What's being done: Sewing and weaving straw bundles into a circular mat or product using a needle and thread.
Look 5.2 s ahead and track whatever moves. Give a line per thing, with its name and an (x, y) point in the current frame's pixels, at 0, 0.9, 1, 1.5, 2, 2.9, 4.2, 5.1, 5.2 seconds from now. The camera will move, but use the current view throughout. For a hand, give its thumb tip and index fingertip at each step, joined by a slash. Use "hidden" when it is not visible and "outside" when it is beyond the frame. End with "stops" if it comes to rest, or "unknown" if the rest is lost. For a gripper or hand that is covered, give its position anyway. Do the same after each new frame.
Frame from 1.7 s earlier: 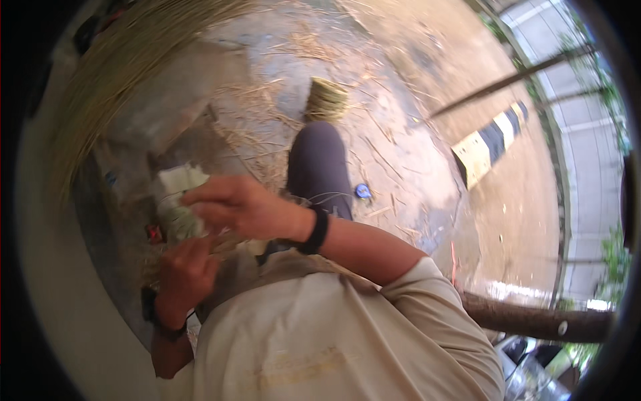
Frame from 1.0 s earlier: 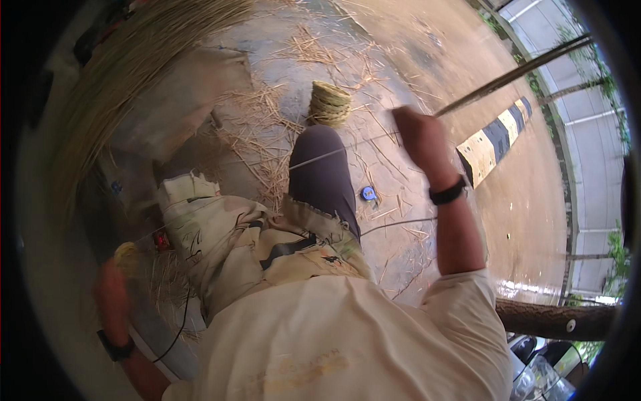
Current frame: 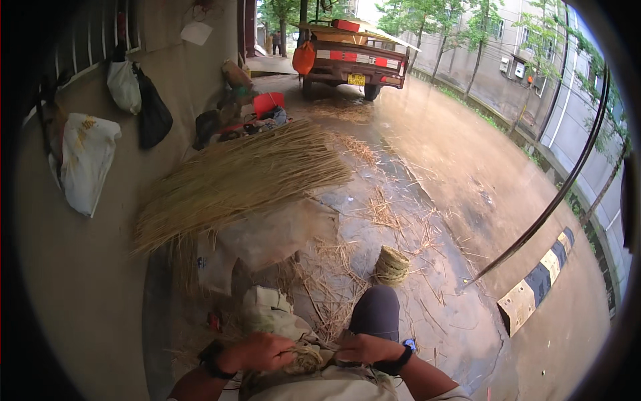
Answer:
coiled straw disc with loose straw tail: (309, 357) (313, 359) (318, 360) (318, 352) (277, 326) (267, 321) (286, 328) (301, 335) (298, 336)
left hand: (293, 358)/(291, 352) (302, 358)/(301, 351) (308, 356)/(306, 351) (304, 352)/(309, 346) (269, 324)/(265, 327) (256, 320)/(249, 321) (273, 330)/(268, 330) (288, 344)/(282, 338) (291, 348)/(286, 342)
right hand: (338, 357)/(334, 353) (321, 353)/(324, 353) (329, 343)/(329, 347) (305, 384)/(289, 381) (418, 303)/(414, 298) (369, 323)/(363, 309) (301, 348)/(300, 344) (305, 352)/(307, 350) (307, 349)/(311, 347)

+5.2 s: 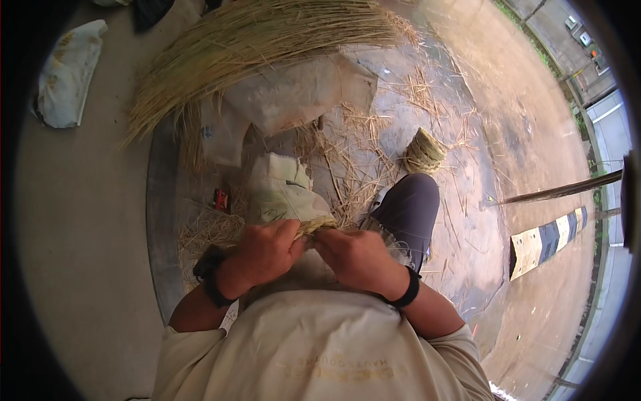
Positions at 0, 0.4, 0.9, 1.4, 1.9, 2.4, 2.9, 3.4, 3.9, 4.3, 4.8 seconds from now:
coiled straw disc with loose straw tail: (314, 227) (328, 250) (248, 207) (189, 207) (322, 256) (332, 258) (334, 261) (341, 251) (296, 216) (250, 182) (189, 183)
metal needle with thread: hidden hidden (384, 246) (354, 238) (332, 231) (360, 203) (339, 239) (289, 315) hidden hidden hidden
left hand: (303, 242)/(297, 233) (316, 261)/(311, 251) (231, 214)/(226, 210) (177, 210)/(173, 208) (309, 250)/(326, 228) (323, 251)/(337, 236) (316, 252)/(316, 244) (322, 247)/(326, 236) (280, 209)/(271, 215) (228, 179)/(224, 186) (175, 186)/(174, 193)
right hand: (323, 246)/(328, 243) (328, 209)/(324, 207) (405, 249)/(397, 239) (546, 241)/(544, 243) (343, 250)/(333, 235) (375, 194)/(360, 204) (344, 252)/(348, 250) (310, 309)/(297, 298) (471, 221)/(465, 209) (504, 231)/(497, 222) (531, 239)/(529, 234)

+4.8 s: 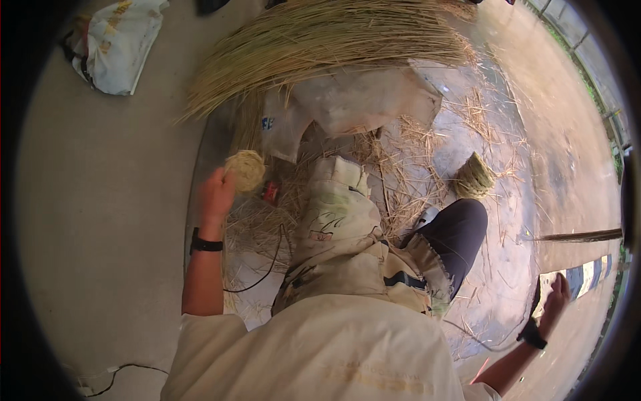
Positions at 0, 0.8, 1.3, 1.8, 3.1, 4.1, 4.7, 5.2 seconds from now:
coiled straw disc with loose straw tail: (244, 170) (366, 219) (371, 223) hidden (297, 210) (384, 272) (389, 278) (392, 276)
metal needle with thread: hidden (366, 232) (370, 233) hidden hidden (402, 227) (403, 253) (404, 251)
left hand: (229, 172)/(227, 178) (348, 216)/(341, 216) (357, 226)/(350, 219) (377, 262)/(374, 256) (279, 205)/(286, 186) (376, 263)/(389, 250) (377, 265)/(383, 256) (389, 269)/(389, 260)
right hand: (559, 279)/(558, 274) (379, 251)/(377, 246) (378, 253)/(382, 253) (383, 235)/(390, 238) (574, 266)/(570, 260) (416, 217)/(403, 229) (402, 274)/(407, 281) (403, 267)/(411, 270)

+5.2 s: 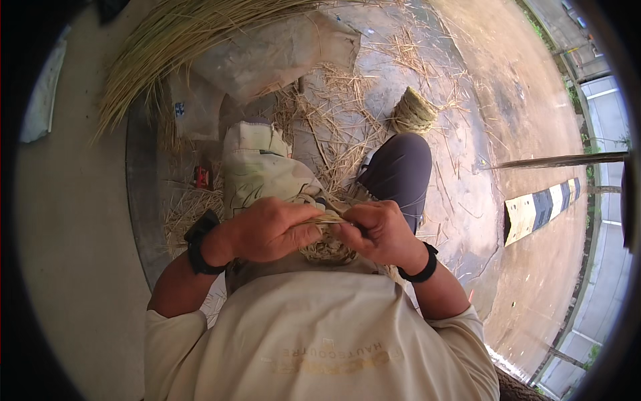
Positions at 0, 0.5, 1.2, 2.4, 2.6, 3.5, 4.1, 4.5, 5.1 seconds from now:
coiled straw disc with loose straw tail: (327, 241) (332, 240) (310, 207) (278, 183) (288, 185) (288, 185) (313, 216) (304, 216) (145, 193)
metal needle with thread: (335, 209) (361, 204) (399, 198) (282, 194) (285, 199) (290, 202) hidden hidden hidden
left hand: (318, 235)/(318, 223) (324, 229)/(313, 225) (292, 196)/(287, 197) (256, 182)/(257, 175) (264, 185)/(265, 177) (270, 191)/(265, 177) (303, 224)/(300, 216) (288, 223)/(289, 211) (134, 195)/(133, 186)
right hand: (337, 227)/(348, 229) (351, 162)/(333, 166) (412, 199)/(404, 184) (297, 212)/(294, 205) (300, 215)/(298, 211) (306, 220)/(309, 222) (302, 183)/(309, 183) (376, 145)/(348, 135) (551, 199)/(546, 206)

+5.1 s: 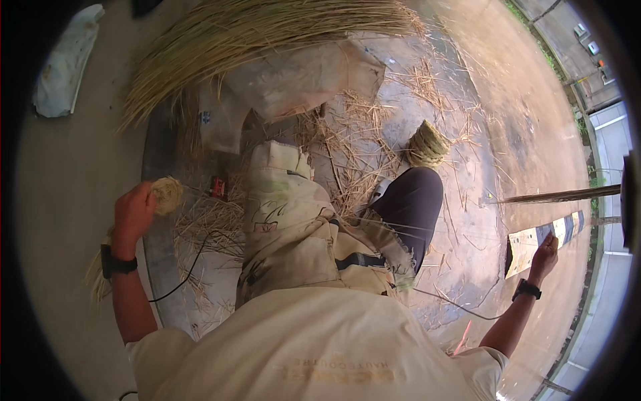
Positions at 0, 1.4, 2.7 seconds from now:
coiled straw disc with loose straw tail: (165, 194) (331, 256) (330, 235)
left hand: (154, 194)/(153, 185) (314, 245)/(330, 227) (314, 225)/(309, 222)
right hand: (551, 232)/(547, 239) (342, 244)/(346, 245) (391, 253)/(384, 243)

